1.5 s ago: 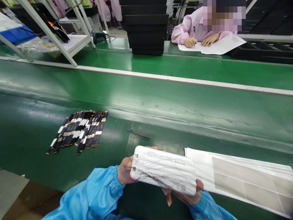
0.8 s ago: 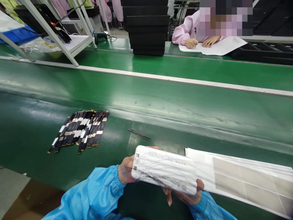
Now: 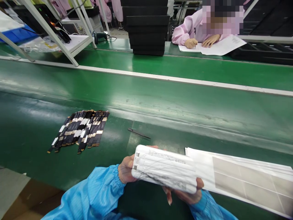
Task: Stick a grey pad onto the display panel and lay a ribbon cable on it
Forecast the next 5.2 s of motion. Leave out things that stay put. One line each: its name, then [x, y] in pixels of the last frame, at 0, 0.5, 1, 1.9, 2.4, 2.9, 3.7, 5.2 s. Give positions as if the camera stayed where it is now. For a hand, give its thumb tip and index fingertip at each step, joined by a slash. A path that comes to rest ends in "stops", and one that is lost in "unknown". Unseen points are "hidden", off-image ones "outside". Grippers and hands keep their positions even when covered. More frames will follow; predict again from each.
left hand: [132, 165]/[160, 145] [134, 164]/[152, 146] [131, 166]/[151, 147] [131, 166]/[151, 147] [131, 166]/[151, 146] [132, 167]/[150, 147] [133, 165]/[151, 147] [132, 165]/[159, 142]

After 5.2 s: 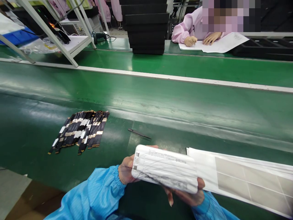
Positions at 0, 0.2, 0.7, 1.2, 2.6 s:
white power bank: [165, 169] [165, 169] [165, 169] [165, 169] [160, 157]
left hand: [132, 167]/[159, 142] [132, 167]/[159, 143] [132, 167]/[159, 147] [131, 168]/[159, 146] [141, 141]/[155, 138]
right hand: [201, 180]/[170, 171] [200, 180]/[173, 175] [198, 180]/[164, 166] [198, 180]/[164, 169] [186, 159]/[163, 157]

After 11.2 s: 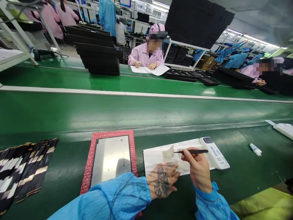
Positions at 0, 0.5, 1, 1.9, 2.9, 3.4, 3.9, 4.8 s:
black tweezers: [191, 152] [177, 151] [161, 169] [153, 191] [152, 195] stops
grey adhesive pad: [168, 153] [146, 154] [131, 175] [119, 198] [120, 199] stops
right hand: [185, 149]/[187, 149] [168, 149]/[173, 146] [152, 171]/[158, 165] [143, 193]/[148, 189] [142, 196]/[144, 194] stops

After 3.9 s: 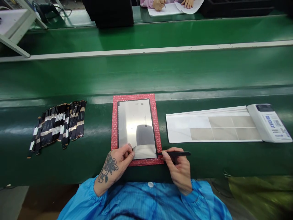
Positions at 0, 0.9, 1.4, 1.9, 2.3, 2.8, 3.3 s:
black tweezers: [174, 154] [174, 154] [174, 154] [174, 153] [176, 153] [174, 156] [160, 166]
left hand: [134, 152]/[131, 159] [133, 153]/[131, 160] [133, 153]/[129, 160] [130, 159]/[130, 161] [141, 169]/[145, 159] [131, 169]/[136, 157] [133, 161]/[133, 146]
right hand: [163, 153]/[165, 152] [163, 153]/[166, 151] [163, 152]/[166, 151] [163, 153]/[166, 151] [165, 152]/[168, 150] [170, 157]/[167, 152] [157, 160]/[150, 154]

